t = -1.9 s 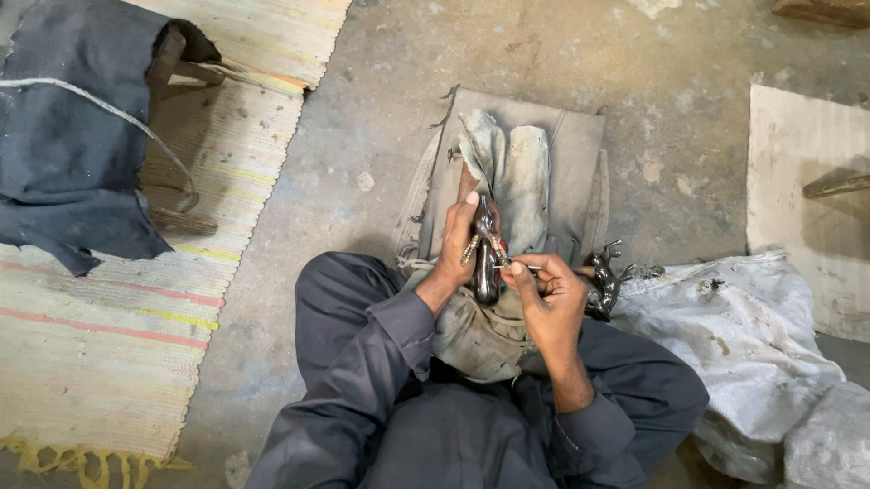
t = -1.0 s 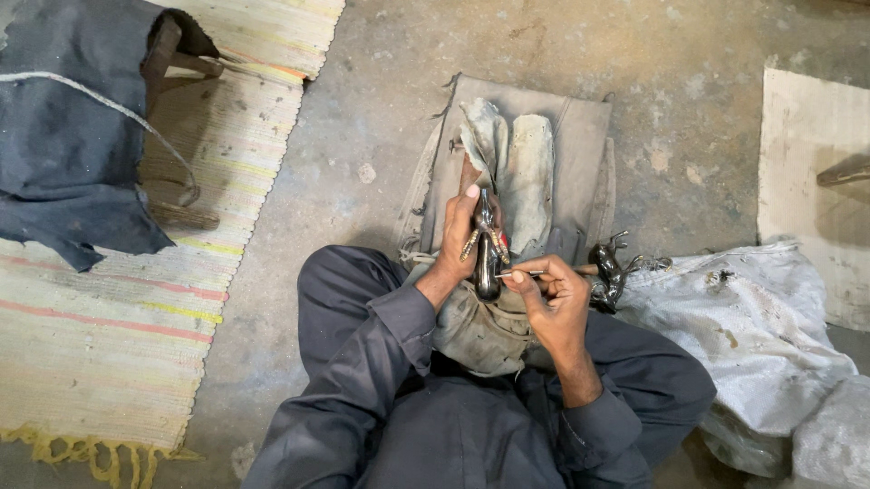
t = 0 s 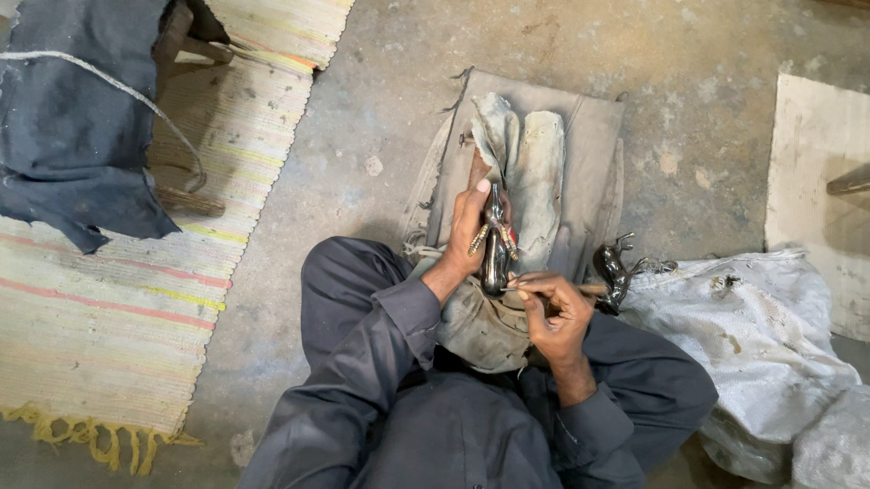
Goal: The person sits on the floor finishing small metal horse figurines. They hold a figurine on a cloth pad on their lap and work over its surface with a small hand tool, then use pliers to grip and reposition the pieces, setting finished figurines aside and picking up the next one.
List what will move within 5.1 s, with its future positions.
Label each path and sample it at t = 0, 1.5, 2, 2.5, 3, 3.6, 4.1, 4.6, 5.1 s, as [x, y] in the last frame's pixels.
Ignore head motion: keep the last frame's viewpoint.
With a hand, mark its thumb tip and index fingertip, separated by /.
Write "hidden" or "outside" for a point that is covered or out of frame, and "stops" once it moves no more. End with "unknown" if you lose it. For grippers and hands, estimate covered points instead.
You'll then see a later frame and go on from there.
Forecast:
dark metal animal figurine with curved gold horns: [493, 250] [491, 248] [490, 249] [489, 248] [490, 248] [491, 247] [500, 249] [539, 237] [494, 243]
small wooden-handled metal scraping tool: [559, 288] [550, 264] [548, 271] [546, 273] [547, 278] [549, 286] [553, 284] [603, 250] [586, 272]
left hand: [484, 175]/[510, 210] [478, 179]/[500, 219] [476, 180]/[498, 221] [476, 182]/[498, 222] [477, 181]/[500, 221] [507, 193]/[509, 204] [498, 171]/[519, 211] [524, 226]/[525, 196] [482, 225]/[469, 214]
right hand: [522, 290]/[524, 286] [523, 256]/[521, 251] [519, 269]/[520, 266] [518, 273]/[519, 271] [518, 283]/[521, 280] [518, 290]/[520, 288] [491, 310]/[537, 267] [571, 275]/[611, 237] [556, 265]/[560, 255]

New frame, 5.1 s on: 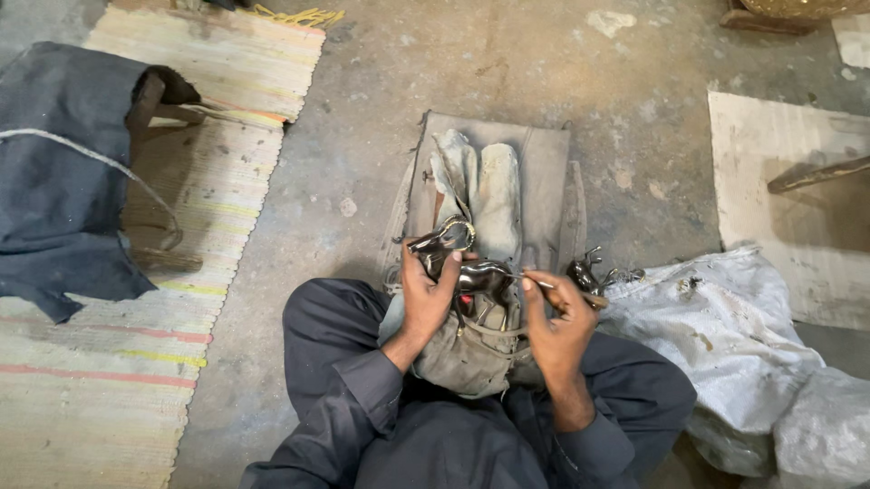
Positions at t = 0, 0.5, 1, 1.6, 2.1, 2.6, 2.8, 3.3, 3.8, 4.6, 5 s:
small wooden-handled metal scraping tool: [557, 288] [543, 271] [542, 274] [538, 290] [541, 275] [538, 279] [540, 286] [541, 287] [513, 273] [512, 287] [512, 273]
left hand: [456, 253]/[442, 244] [455, 252]/[442, 245] [455, 252]/[443, 246] [454, 251]/[443, 245] [454, 251]/[441, 247] [454, 252]/[444, 245] [453, 251]/[442, 243] [446, 246]/[443, 242] stops
right hand: [529, 284]/[532, 274] [513, 267]/[519, 261] [515, 273]/[517, 266] [512, 290]/[512, 282] [513, 272]/[516, 265] [510, 277]/[513, 271] [511, 286]/[514, 278] [511, 285]/[514, 274] [486, 276]/[489, 265] [488, 288]/[487, 279] [483, 272]/[489, 265]

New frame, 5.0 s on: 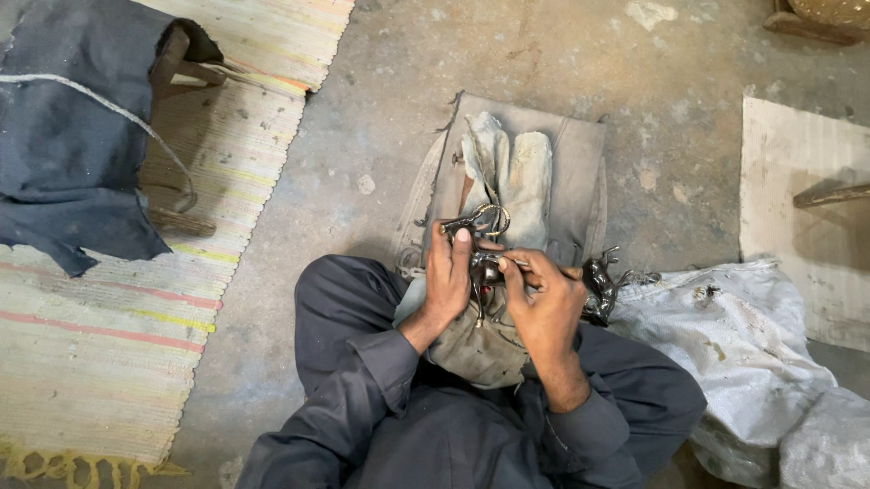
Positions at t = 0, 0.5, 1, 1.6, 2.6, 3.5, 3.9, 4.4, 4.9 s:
dark metal animal figurine with curved gold horns: [483, 259] [482, 259] [483, 260] [495, 247] [503, 261] stops
small wooden-handled metal scraping tool: [534, 266] [532, 275] [534, 283] [567, 289] [549, 283] stops
left hand: [464, 231]/[466, 229] [463, 231]/[469, 228] [462, 230]/[470, 231] [462, 244]/[461, 225] [475, 260]/[473, 247] stops
right hand: [505, 262]/[511, 256] [506, 272]/[509, 263] [505, 283]/[508, 275] [541, 280]/[547, 274] [519, 276]/[526, 270] [519, 284]/[524, 276] stops

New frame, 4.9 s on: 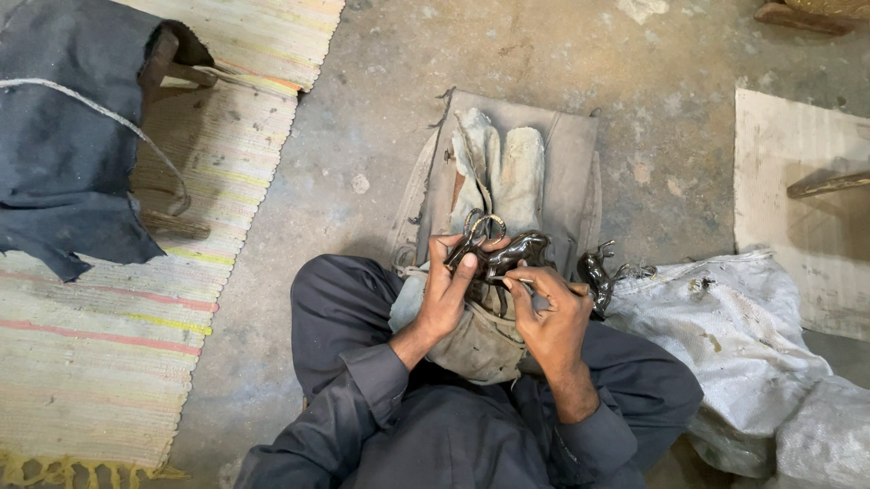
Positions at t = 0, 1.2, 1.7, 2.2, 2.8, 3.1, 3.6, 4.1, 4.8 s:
small wooden-handled metal scraping tool: [540, 284] [546, 268] [546, 272] [546, 265] [538, 257] [535, 258] [533, 249] [572, 291] [610, 277]
left hand: [469, 255]/[468, 244] [476, 242]/[480, 238] [478, 242]/[483, 237] [470, 239]/[485, 233] [470, 238]/[483, 232] [470, 239]/[483, 234] [473, 236]/[484, 230] [493, 250]/[486, 236] [471, 314]/[496, 310]
right hand: [512, 282]/[515, 273] [522, 269]/[519, 261] [523, 276]/[523, 269] [519, 267]/[515, 258] [511, 260]/[506, 251] [509, 264]/[505, 256] [515, 266]/[512, 257] [547, 295]/[561, 276] [563, 279]/[585, 247]

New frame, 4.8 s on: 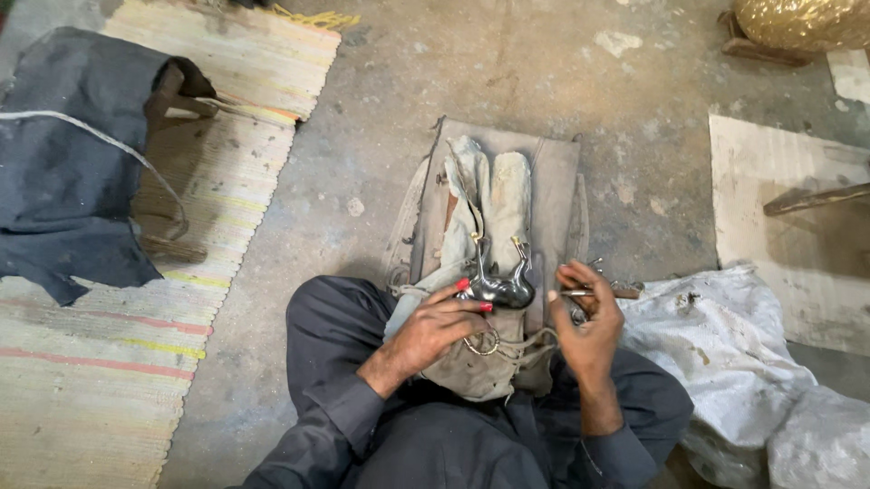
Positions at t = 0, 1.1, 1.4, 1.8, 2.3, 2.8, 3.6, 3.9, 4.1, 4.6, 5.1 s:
small wooden-handled metal scraping tool: [598, 292] [568, 291] [567, 292] [567, 298] [575, 309] [577, 320] [573, 303] [573, 304] [574, 311] [567, 324] [546, 311]
left hand: [465, 331]/[489, 326] [472, 353]/[485, 346] [473, 350]/[486, 344] [475, 349]/[484, 344] [477, 353]/[488, 347] stops
right hand: [553, 295]/[573, 263] [534, 290]/[538, 285] [534, 293]/[536, 289] [535, 299]/[539, 297] [542, 308]/[545, 304] [543, 316]/[545, 311] [541, 299]/[545, 293] [540, 303]/[542, 299] [542, 311]/[544, 306] [540, 325]/[539, 318] [518, 308]/[520, 299]

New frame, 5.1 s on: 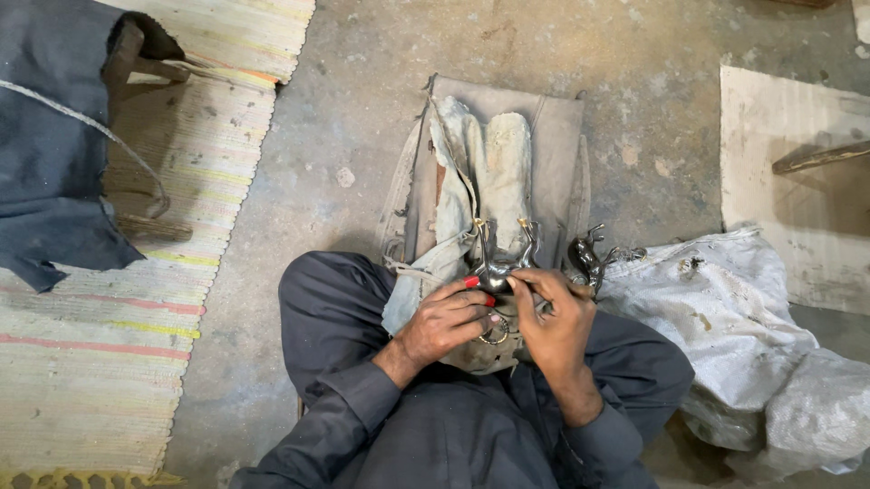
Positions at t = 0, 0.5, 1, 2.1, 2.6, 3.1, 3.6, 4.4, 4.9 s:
small wooden-handled metal scraping tool: [546, 284] [541, 276] [538, 285] [542, 282] [550, 285] [561, 294] [545, 263] stops
left hand: [479, 327]/[492, 320] [482, 328]/[491, 322] [483, 325]/[495, 318] [483, 328]/[496, 318] [451, 308]/[474, 280] [495, 305]/[476, 251] [486, 298]/[478, 244] stops
right hand: [517, 281]/[520, 272] [510, 271]/[516, 263] [513, 287]/[510, 278] [519, 285]/[514, 276] [519, 285]/[525, 276] [531, 287]/[536, 281] [511, 267]/[515, 257] stops

